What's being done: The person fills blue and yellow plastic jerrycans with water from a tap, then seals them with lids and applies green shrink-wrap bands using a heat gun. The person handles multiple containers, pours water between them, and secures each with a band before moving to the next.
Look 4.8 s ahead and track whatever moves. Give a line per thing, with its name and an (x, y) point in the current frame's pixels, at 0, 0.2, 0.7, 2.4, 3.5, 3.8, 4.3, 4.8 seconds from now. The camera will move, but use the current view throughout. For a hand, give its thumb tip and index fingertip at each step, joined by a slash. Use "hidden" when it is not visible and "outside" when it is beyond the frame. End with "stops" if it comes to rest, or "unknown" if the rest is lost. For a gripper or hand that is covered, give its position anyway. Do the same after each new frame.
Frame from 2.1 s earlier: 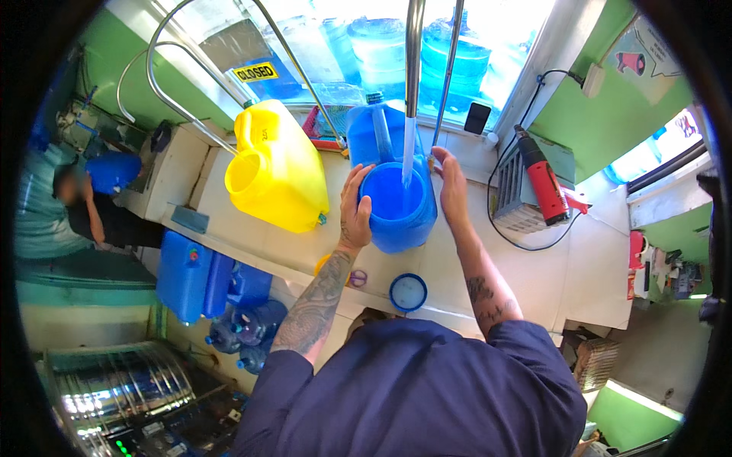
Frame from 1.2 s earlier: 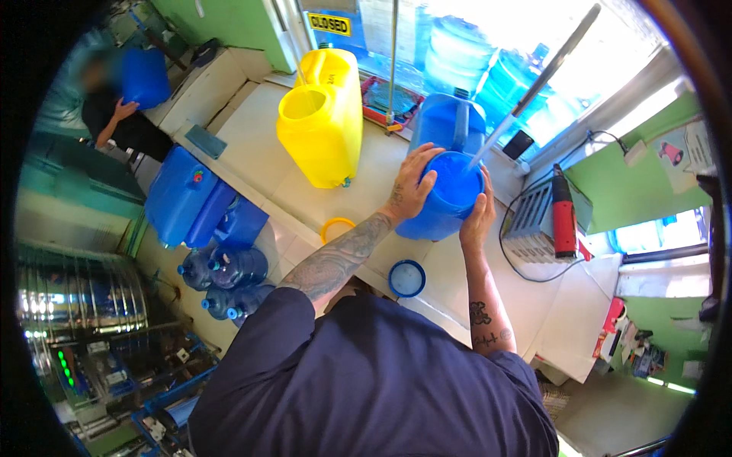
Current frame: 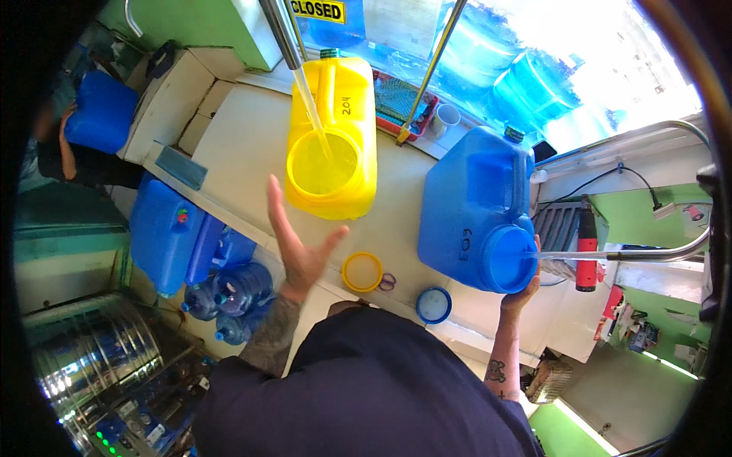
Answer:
left hand: (346, 229)/(282, 188) (351, 193)/(291, 149) (323, 179)/(284, 146) (477, 257)/(484, 220) (492, 251)/(499, 217) (442, 175)/(434, 153) (418, 140)/(403, 122) (440, 145)/(425, 131)
right hand: (541, 277)/(532, 242) (542, 278)/(536, 243) (534, 270)/(528, 237) (482, 194)/(483, 180) (530, 257)/(530, 226) (532, 261)/(530, 226) (537, 270)/(534, 232) (536, 268)/(532, 229)

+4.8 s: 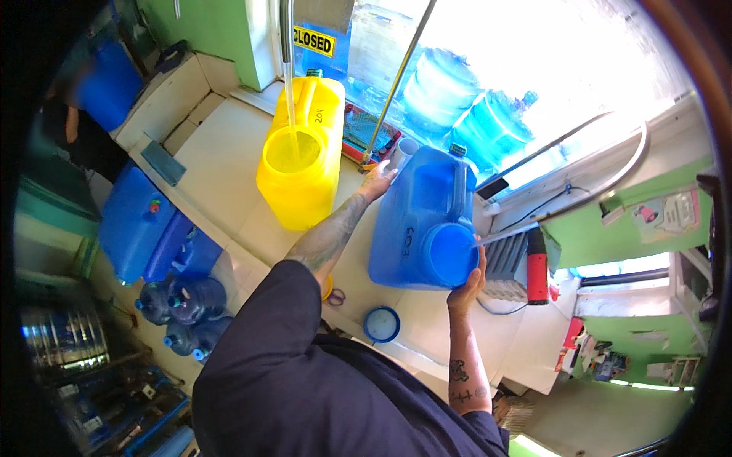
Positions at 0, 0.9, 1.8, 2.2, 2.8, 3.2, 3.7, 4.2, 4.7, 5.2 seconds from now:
left hand: (397, 171)/(386, 161) (437, 253)/(437, 220) (433, 251)/(436, 221) (433, 253)/(435, 222) (429, 244)/(435, 216) (429, 246)/(435, 217) (431, 246)/(437, 217) (434, 247)/(439, 218) (433, 245)/(437, 217) (426, 241)/(433, 214)
right hand: (480, 269)/(476, 239) (473, 259)/(474, 232) (468, 258)/(472, 234) (459, 261)/(475, 235) (465, 260)/(473, 232) stops

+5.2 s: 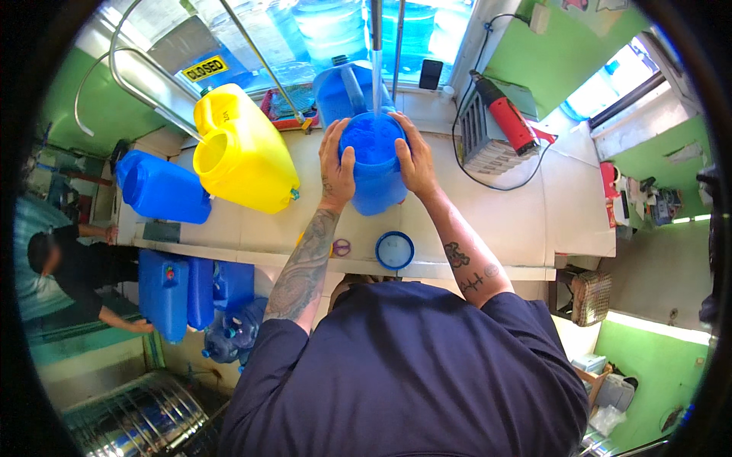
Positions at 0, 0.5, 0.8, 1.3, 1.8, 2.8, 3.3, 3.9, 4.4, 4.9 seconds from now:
left hand: (350, 147)/(346, 123) (348, 147)/(344, 122) (425, 212)/(441, 191) (341, 203)/(350, 194) (227, 205)/(228, 193) (207, 157)/(211, 139) (203, 156)/(208, 139) (196, 155)/(204, 138) (206, 158)/(209, 141) unknown
right hand: (396, 140)/(395, 116) (396, 140)/(394, 114) (393, 140)/(393, 115) (401, 138)/(396, 114) (405, 136)/(400, 115) (424, 149)/(428, 127) (419, 145)/(424, 127) (421, 145)/(423, 126) (428, 147)/(430, 128) (433, 147)/(431, 127)

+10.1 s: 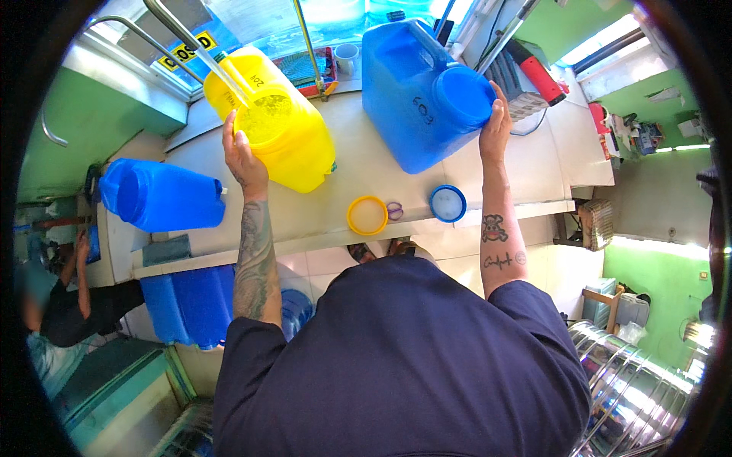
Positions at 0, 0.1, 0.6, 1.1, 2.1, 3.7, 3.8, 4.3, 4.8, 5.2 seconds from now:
yellow plastic jerrycan: (272, 121) (272, 120) (272, 121) (272, 121) (270, 123) (262, 132) (261, 128) (262, 129) (266, 127) (273, 121)
left hand: (237, 134)/(235, 113) (237, 133)/(236, 113) (238, 134)/(236, 113) (238, 134)/(236, 113) (234, 134)/(235, 112) (228, 140)/(225, 127) (227, 139)/(224, 124) (226, 138)/(225, 123) (223, 144)/(231, 124) (240, 146)/(238, 125)

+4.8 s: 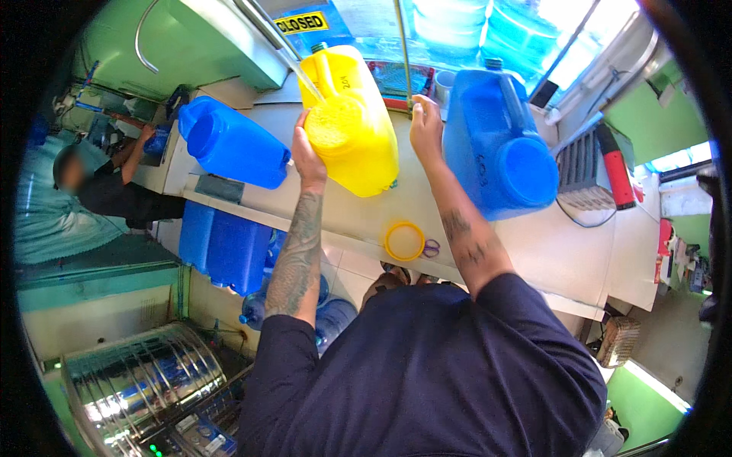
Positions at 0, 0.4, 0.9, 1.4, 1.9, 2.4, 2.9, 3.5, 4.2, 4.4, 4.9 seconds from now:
yellow round lid: (404, 241) (404, 241) (404, 241) (404, 241) (404, 241) (404, 241) (404, 241) (404, 241) (406, 241) (388, 244) (324, 124)
yellow tap valve lever: (414, 107) (425, 122) (425, 119) (426, 118) (426, 118) (426, 118) (426, 118) (426, 118) (426, 118) (426, 118) hidden
left hand: (298, 128)/(313, 111) (310, 136)/(317, 116) (316, 137)/(320, 117) (307, 136)/(316, 117) (290, 129)/(302, 115) (298, 129)/(296, 115) (298, 127)/(299, 115) (292, 128)/(298, 114) (389, 246)/(379, 244) (370, 234)/(363, 235) (325, 136)/(327, 116)
right hand: (414, 112)/(415, 99) (422, 137)/(430, 121) (425, 136)/(432, 120) (420, 183)/(425, 177) (527, 174)/(531, 167) (509, 159)/(511, 143) (503, 153)/(508, 141) (507, 155)/(513, 139) (520, 270)/(529, 253) (513, 277)/(521, 260) (378, 152)/(375, 120)

